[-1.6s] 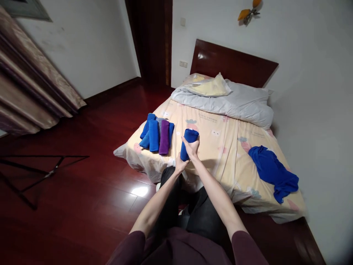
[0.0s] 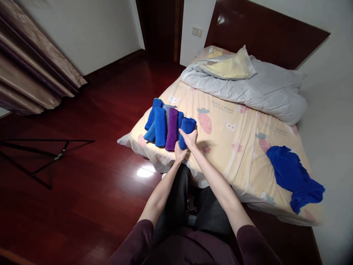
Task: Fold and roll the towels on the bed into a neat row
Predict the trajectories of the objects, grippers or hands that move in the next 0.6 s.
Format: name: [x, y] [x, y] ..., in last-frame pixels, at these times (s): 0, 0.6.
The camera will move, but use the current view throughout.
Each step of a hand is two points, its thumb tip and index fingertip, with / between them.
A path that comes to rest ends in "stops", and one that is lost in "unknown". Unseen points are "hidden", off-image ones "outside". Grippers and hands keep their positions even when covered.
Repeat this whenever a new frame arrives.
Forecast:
left hand: [188, 148]/[182, 141] [194, 154]/[193, 143]
right hand: [180, 129]/[189, 124] [183, 140]/[192, 130]

